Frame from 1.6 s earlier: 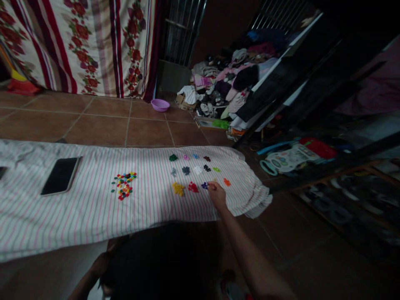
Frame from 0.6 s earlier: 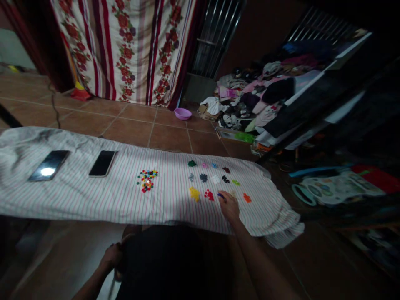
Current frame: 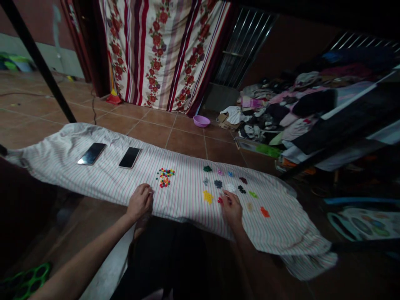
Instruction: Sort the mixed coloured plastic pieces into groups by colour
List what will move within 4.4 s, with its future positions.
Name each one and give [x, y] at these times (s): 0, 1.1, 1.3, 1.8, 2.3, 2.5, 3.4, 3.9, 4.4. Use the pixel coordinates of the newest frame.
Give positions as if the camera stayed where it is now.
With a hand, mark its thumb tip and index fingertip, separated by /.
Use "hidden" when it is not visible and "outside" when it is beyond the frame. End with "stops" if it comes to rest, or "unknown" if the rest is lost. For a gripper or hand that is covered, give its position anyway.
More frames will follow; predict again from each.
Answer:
black plastic piece: hidden [169, 173] [169, 172] [170, 171] [176, 173] [179, 173] [197, 178] [207, 181] [244, 189]
left hand: [149, 194]/[152, 191] [156, 183]/[157, 177] stops
right hand: [224, 196]/[221, 192] [171, 174]/[168, 171] [171, 174]/[169, 172] [172, 171]/[170, 169] [177, 174]/[177, 172] [179, 175]/[178, 172] unknown

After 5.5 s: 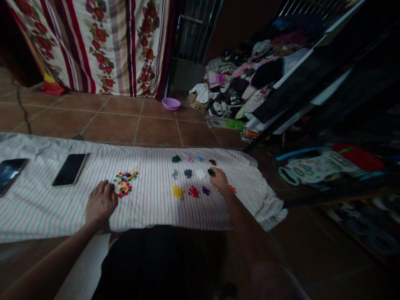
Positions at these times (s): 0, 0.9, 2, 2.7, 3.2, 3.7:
black plastic piece: hidden hidden hidden [128, 172] [133, 175] [172, 170]
right hand: [214, 177]/[209, 169] [160, 173]/[156, 172] [131, 177]/[129, 174] [130, 175]/[128, 174] [134, 175]/[135, 176] [172, 173]/[172, 172]

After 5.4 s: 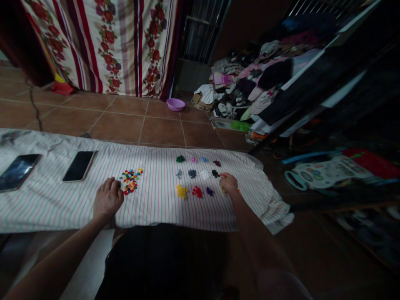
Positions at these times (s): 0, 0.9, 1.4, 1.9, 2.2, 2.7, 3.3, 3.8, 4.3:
dark plastic piece: hidden hidden hidden [134, 174] [134, 174] [135, 174] [143, 174] [169, 175] [212, 174]
right hand: [222, 182]/[219, 175] [187, 171]/[183, 169] [138, 175]/[135, 175] [135, 173]/[135, 173] [135, 172]/[134, 173] [138, 175]/[136, 174] [145, 177]/[143, 177] [170, 178]/[168, 175] [214, 176]/[211, 174]

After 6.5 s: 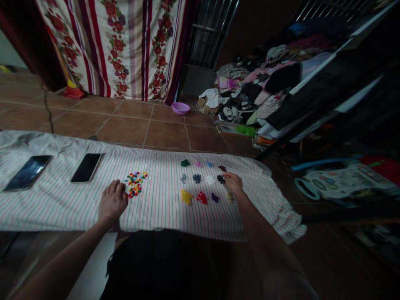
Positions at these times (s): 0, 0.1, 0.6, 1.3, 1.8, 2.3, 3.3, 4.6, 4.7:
brown plastic piece: hidden hidden hidden hidden hidden [135, 177] [178, 174] [223, 169] [226, 169]
right hand: [226, 177]/[221, 175] [226, 176]/[221, 174] [179, 178]/[174, 177] [134, 181]/[132, 183] [134, 179]/[135, 179] [135, 179]/[135, 179] [179, 176]/[177, 174] unknown

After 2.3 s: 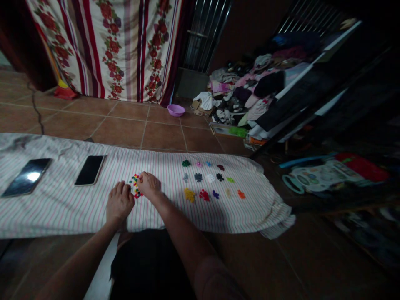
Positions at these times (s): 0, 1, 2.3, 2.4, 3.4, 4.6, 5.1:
brown plastic piece: [139, 178] [180, 174] [221, 168] [223, 168] hidden hidden hidden
right hand: [140, 179]/[139, 179] [182, 175]/[179, 174] unknown

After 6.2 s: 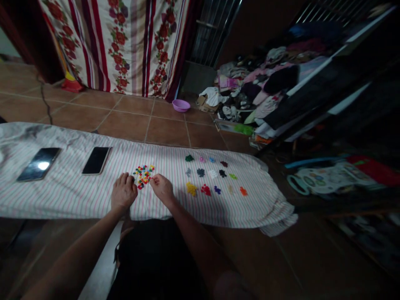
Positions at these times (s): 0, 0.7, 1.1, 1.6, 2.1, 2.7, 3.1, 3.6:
red plastic piece: [150, 179] [206, 195] [209, 195] [209, 195] hidden hidden hidden hidden
right hand: [152, 180]/[152, 181] [206, 197]/[204, 198] [209, 198]/[209, 200] [208, 197]/[209, 199] [208, 198]/[206, 199] [159, 185]/[155, 184] [149, 174]/[146, 174] [147, 174]/[145, 175]

